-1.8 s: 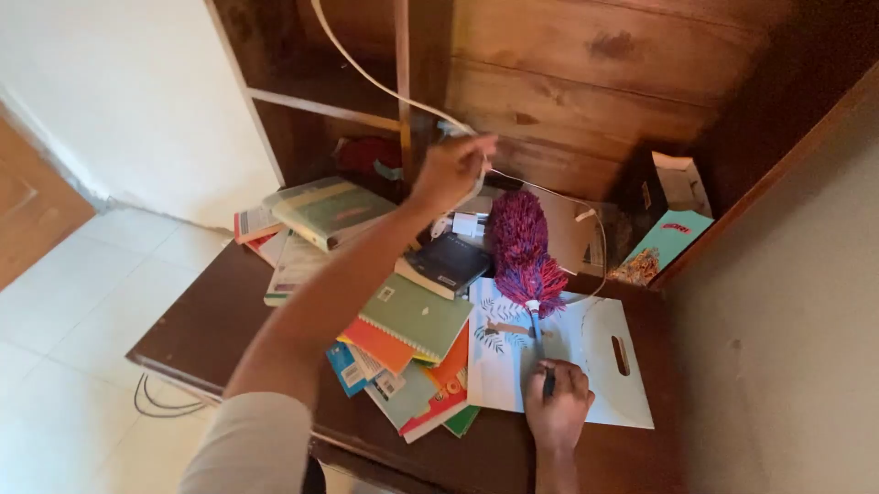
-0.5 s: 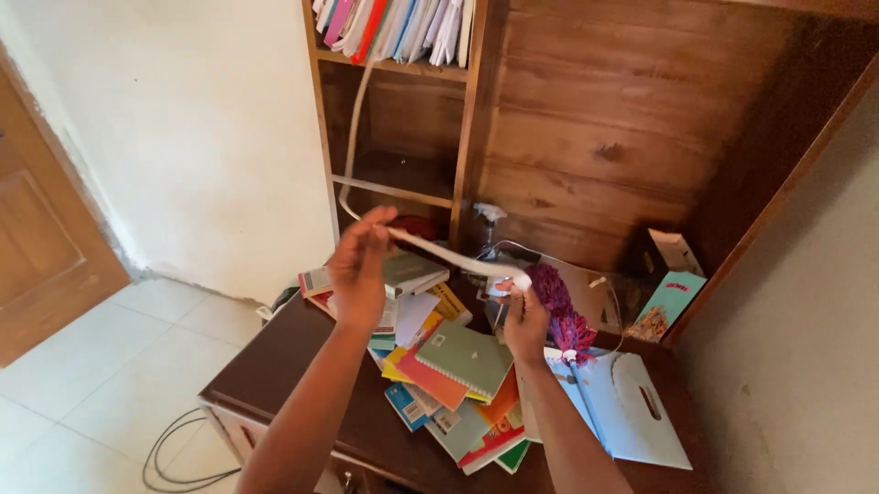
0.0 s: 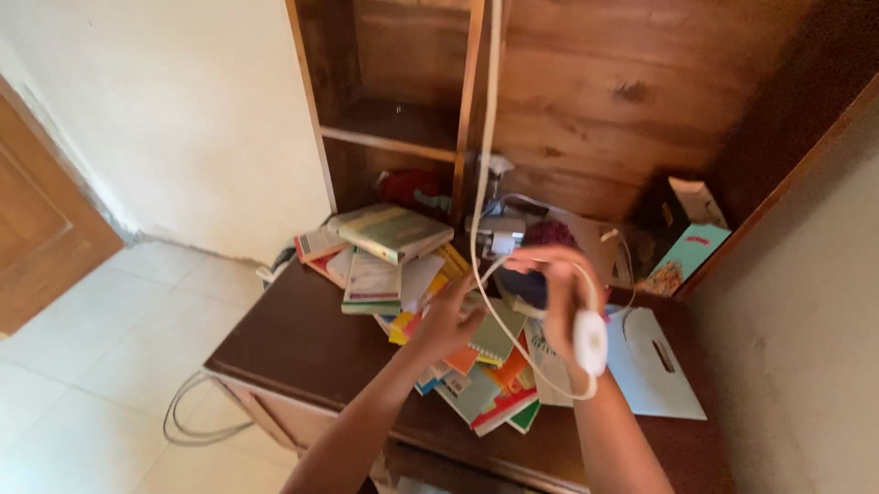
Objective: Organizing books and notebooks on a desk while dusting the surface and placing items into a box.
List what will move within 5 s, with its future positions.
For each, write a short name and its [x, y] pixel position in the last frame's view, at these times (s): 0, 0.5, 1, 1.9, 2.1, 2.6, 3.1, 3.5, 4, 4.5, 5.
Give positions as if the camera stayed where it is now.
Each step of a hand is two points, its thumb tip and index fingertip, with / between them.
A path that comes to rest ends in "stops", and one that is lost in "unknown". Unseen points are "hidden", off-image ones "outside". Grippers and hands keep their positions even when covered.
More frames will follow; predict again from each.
white power cord with switch and plug: [529, 322] [544, 384] [559, 409] [527, 381] [485, 377] [487, 380] [489, 375] [456, 374] [483, 368] [490, 340] [492, 371]
left hand: [482, 315]/[478, 273] [417, 373]/[418, 372] [464, 379]/[477, 364] [502, 402]/[510, 385] [478, 363]/[468, 359] [491, 398]/[498, 390] [468, 363]/[482, 378] [440, 344]/[457, 347] [479, 365]/[496, 357] [496, 344]/[509, 321] [474, 343]/[512, 383]
right hand: [555, 254]/[516, 254] [595, 385]/[594, 367] [534, 422]/[598, 386] [535, 391]/[526, 375] [503, 419]/[500, 397] [496, 409]/[502, 403] [519, 389]/[509, 375] [470, 434]/[472, 399] [495, 409]/[507, 417] [481, 456]/[480, 453] [524, 344]/[520, 341]

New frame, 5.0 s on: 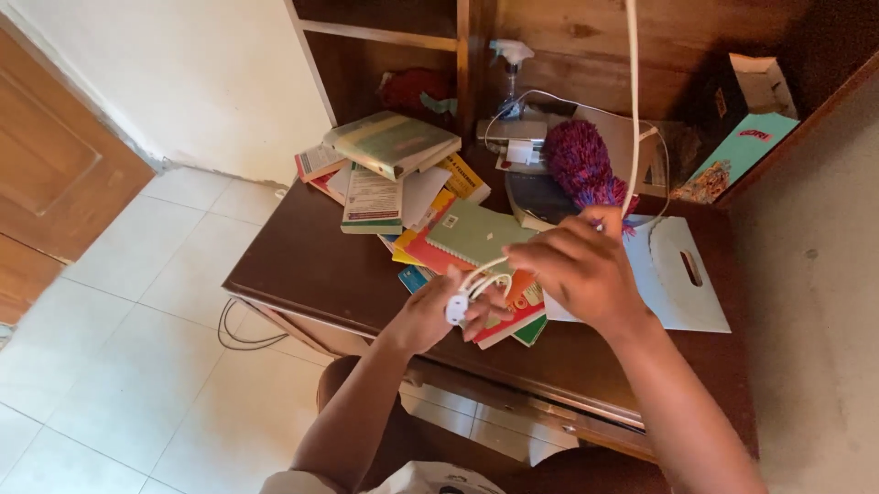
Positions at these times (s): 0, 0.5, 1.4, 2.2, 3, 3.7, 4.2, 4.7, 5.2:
white power cord with switch and plug: [474, 290] [419, 240] [425, 147] outside outside outside outside outside hidden
left hand: [455, 261]/[497, 302] [375, 221]/[418, 222] [372, 139]/[415, 144] [434, 11]/outside outside outside outside outside unknown
right hand: [509, 261]/[504, 258] [484, 269]/[476, 272] [499, 143]/[489, 133] [450, 43]/[463, 64] outside outside outside outside unknown

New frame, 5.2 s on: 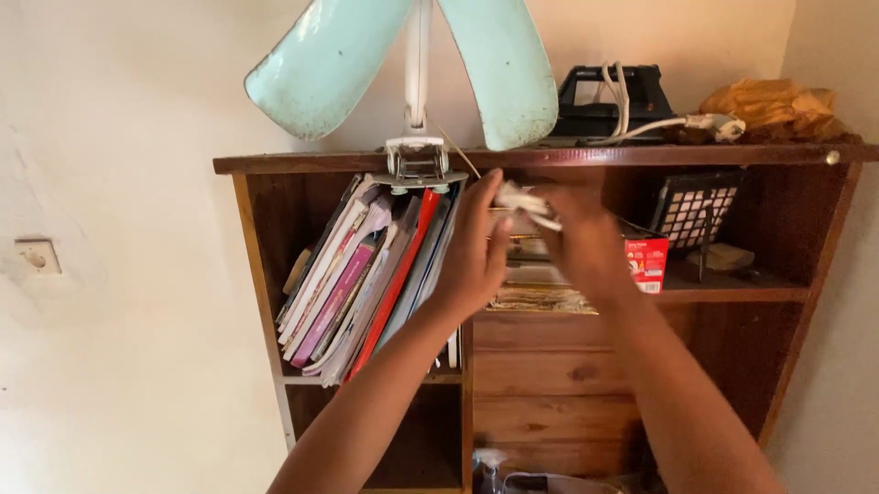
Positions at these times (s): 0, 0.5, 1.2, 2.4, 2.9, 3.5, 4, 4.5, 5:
white power cord with switch and plug: [525, 204] [489, 155] [526, 144] [526, 144] [526, 144] hidden hidden hidden hidden
left hand: [503, 219]/[499, 174] [518, 234]/[508, 178] [514, 262]/[492, 199] unknown
right hand: [535, 219]/[531, 193] [525, 162]/[525, 154] [499, 191]/[505, 146] unknown

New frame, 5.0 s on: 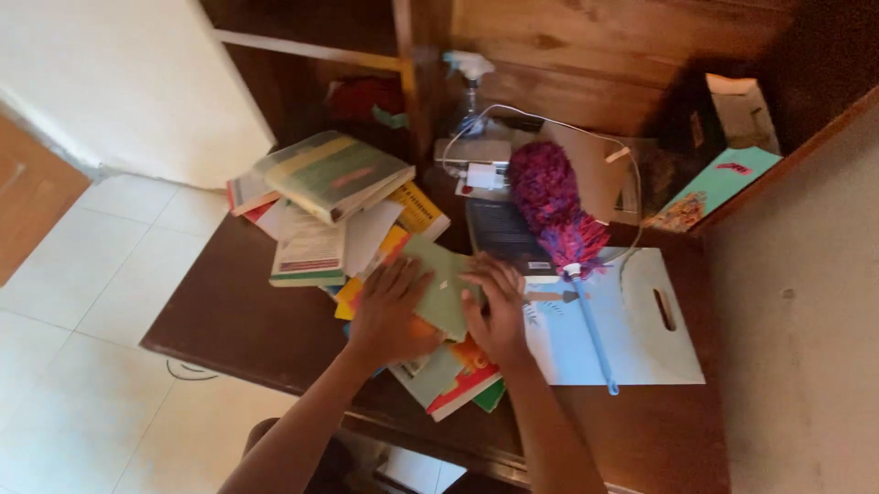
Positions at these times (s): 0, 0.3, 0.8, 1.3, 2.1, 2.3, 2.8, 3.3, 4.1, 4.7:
purple-red duster with blue handle: [560, 220] [560, 220] [554, 218] [648, 289] [692, 317] [701, 339] [790, 354] [798, 364] [539, 286] [579, 269]
light blue and white folder with handle slot: [607, 318] [607, 318] [607, 318] [607, 318] [607, 318] [607, 318] [633, 302] [518, 279] [428, 345] [431, 334]
left hand: [445, 335]/[434, 274] [448, 338]/[431, 275] [438, 346]/[414, 286] [409, 395]/[394, 333] [490, 446]/[506, 407] [533, 391]/[568, 360] [550, 315]/[589, 321] [431, 273]/[431, 233] [359, 345]/[361, 312] [494, 335]/[499, 283]
right hand: [465, 290]/[459, 277] [542, 273]/[559, 263] [550, 281]/[561, 270] [639, 372]/[645, 366] [650, 391]/[681, 367] [648, 395]/[690, 374] [673, 410]/[723, 401] [658, 414]/[724, 411] [557, 360]/[561, 329] [643, 247]/[679, 231]

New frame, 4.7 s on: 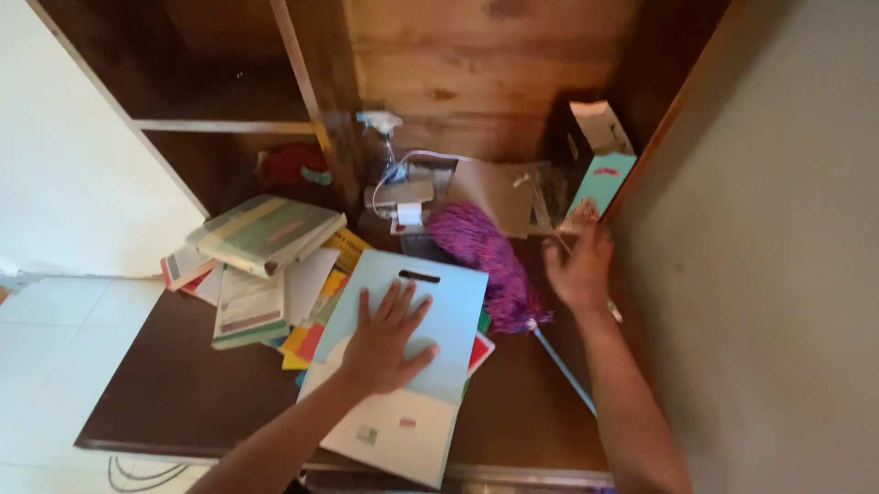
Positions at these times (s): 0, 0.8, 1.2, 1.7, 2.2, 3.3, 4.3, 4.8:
teal and black GORI box: [596, 165] [588, 159] [560, 198] [441, 341] [412, 468] [517, 415] [432, 403] [348, 411]
left hand: [435, 349]/[430, 301] [433, 342]/[419, 293] [429, 346]/[420, 298] [401, 371]/[388, 264] outside/[360, 370] [411, 457]/[443, 394] [348, 450]/[368, 366] [288, 457]/[314, 374]
right hand: [547, 245]/[571, 226] [576, 180]/[600, 174] [570, 233]/[611, 232] [481, 402]/[487, 389] outside/[550, 406] [514, 471]/[542, 422] [470, 434]/[489, 394] [419, 462]/[437, 391]

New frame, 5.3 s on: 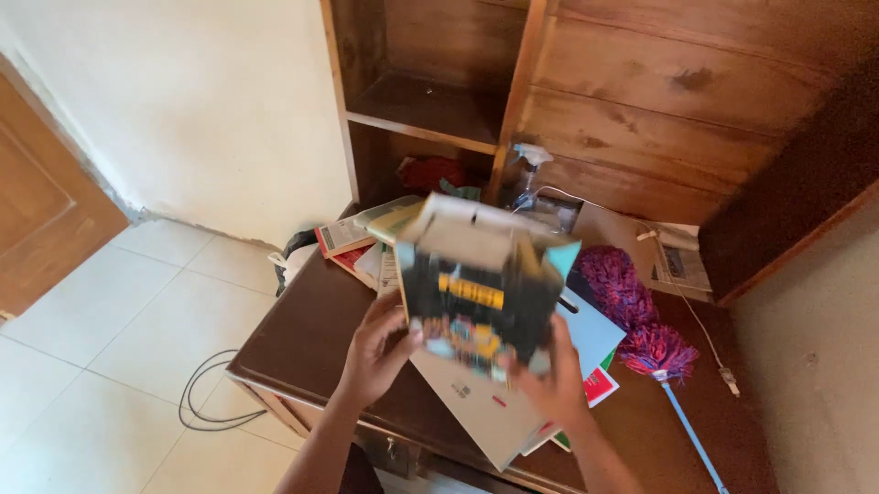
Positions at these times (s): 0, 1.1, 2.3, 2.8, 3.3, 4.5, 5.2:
purple-red duster with blue handle: [635, 318] [635, 318] [635, 318] [635, 318] [635, 318] [637, 344] [620, 357]
teal and black GORI box: [481, 291] [474, 71] [485, 74] stops
left hand: [419, 335]/[430, 315] [443, 124]/[433, 89] [471, 303]/[468, 271] [497, 396]/[532, 361] [518, 420]/[529, 356] [611, 332]/[602, 308] [592, 310]/[588, 284]
right hand: [500, 357]/[527, 311] [447, 183]/[459, 131] unknown

